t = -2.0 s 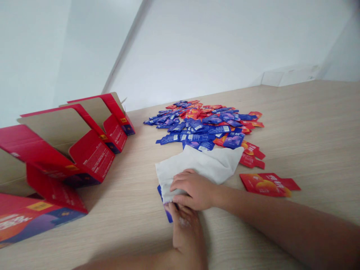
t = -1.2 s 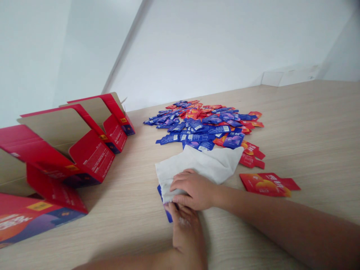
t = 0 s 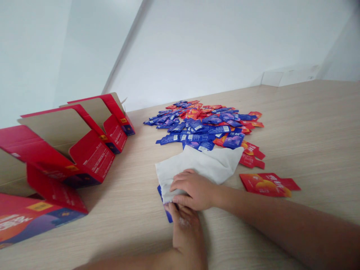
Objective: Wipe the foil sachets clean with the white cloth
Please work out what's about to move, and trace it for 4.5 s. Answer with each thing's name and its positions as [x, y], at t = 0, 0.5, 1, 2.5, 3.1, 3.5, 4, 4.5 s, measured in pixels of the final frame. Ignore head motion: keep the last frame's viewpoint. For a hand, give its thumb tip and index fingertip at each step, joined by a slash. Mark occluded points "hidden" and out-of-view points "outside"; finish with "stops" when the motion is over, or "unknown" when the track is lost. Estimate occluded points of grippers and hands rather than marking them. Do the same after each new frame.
right hand: [174, 202]/[171, 195] [174, 203]/[167, 197] [174, 201]/[169, 195] [173, 199]/[170, 190] [174, 208]/[168, 197] [174, 205]/[169, 194] [173, 204]/[170, 194] [175, 211]/[168, 200]

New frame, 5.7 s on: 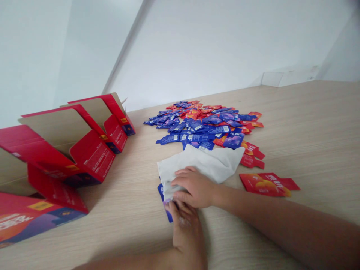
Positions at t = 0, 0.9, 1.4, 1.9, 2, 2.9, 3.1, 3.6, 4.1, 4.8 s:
blue foil sachet: [166, 204] [167, 204] [169, 214] [167, 204] [167, 207] [169, 214] [169, 214] [168, 212] [167, 201] [167, 197]
right hand: [174, 197]/[171, 188] [173, 196]/[170, 186] [174, 209]/[166, 196] [174, 198]/[170, 186] [174, 204]/[168, 190] [175, 210]/[166, 195] [174, 204]/[167, 192] [175, 208]/[167, 194] [174, 196]/[171, 186] [181, 187]/[175, 184]

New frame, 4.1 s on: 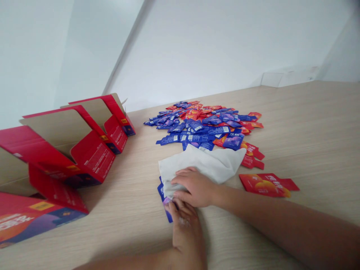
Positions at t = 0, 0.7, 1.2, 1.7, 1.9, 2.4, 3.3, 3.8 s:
white cloth: [201, 165] [206, 164] [223, 164] [239, 162] [244, 162] [242, 161] [244, 160] [238, 157]
blue foil sachet: [167, 202] [167, 199] [157, 187] [156, 187] [155, 188] [154, 189] [152, 186] [149, 186]
left hand: [185, 214]/[180, 198] [181, 211]/[178, 199] [170, 200]/[166, 187] [170, 199]/[166, 186] [171, 199]/[168, 185] [170, 199]/[167, 186] [167, 196]/[163, 184] [165, 196]/[162, 184]
right hand: [174, 197]/[171, 186] [181, 188]/[175, 184] [191, 177]/[189, 175] unknown

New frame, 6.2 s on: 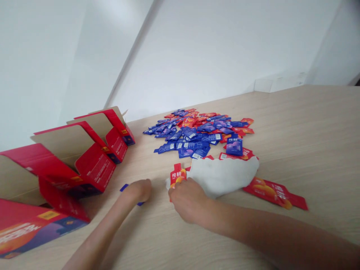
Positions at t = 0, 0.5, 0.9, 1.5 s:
left hand: [157, 192]/[154, 184] [172, 201]/[170, 189] [176, 228]/[174, 195] [170, 221]/[175, 198]
right hand: [178, 202]/[177, 199] [178, 209]/[177, 199] [193, 216]/[188, 193] [196, 181]/[193, 182]

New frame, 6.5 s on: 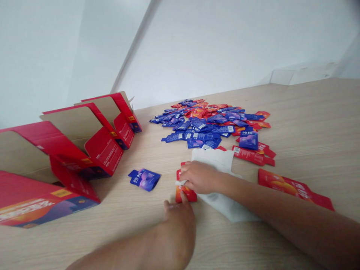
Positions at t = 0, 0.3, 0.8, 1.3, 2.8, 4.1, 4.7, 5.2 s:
left hand: [191, 205]/[187, 194] [179, 210]/[182, 194] [181, 209]/[181, 193] [179, 209]/[180, 194] [182, 208]/[181, 193] stops
right hand: [185, 185]/[184, 186] [186, 177]/[185, 178] [185, 190]/[184, 190] [185, 184]/[184, 184] [181, 188]/[178, 187] [185, 175]/[181, 173] [187, 172]/[183, 170] [186, 182]/[183, 181]

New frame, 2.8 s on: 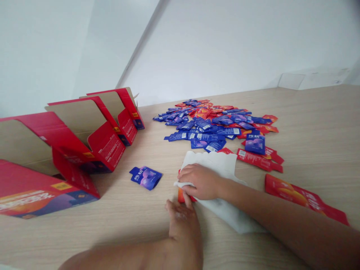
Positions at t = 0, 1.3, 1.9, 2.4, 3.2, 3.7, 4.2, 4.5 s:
white cloth: [218, 187] [223, 183] [224, 182] [219, 184] [226, 181] [221, 183] [218, 185] [224, 182]
red foil sachet: [184, 191] [189, 186] [189, 185] [188, 186] [189, 185] [188, 185] [187, 188] [189, 184]
right hand: [184, 189]/[181, 188] [188, 176]/[184, 173] [190, 173]/[186, 170] [189, 182]/[186, 182] [191, 172]/[189, 170] [189, 179]/[185, 177] [187, 188]/[182, 183] [189, 175]/[185, 171]

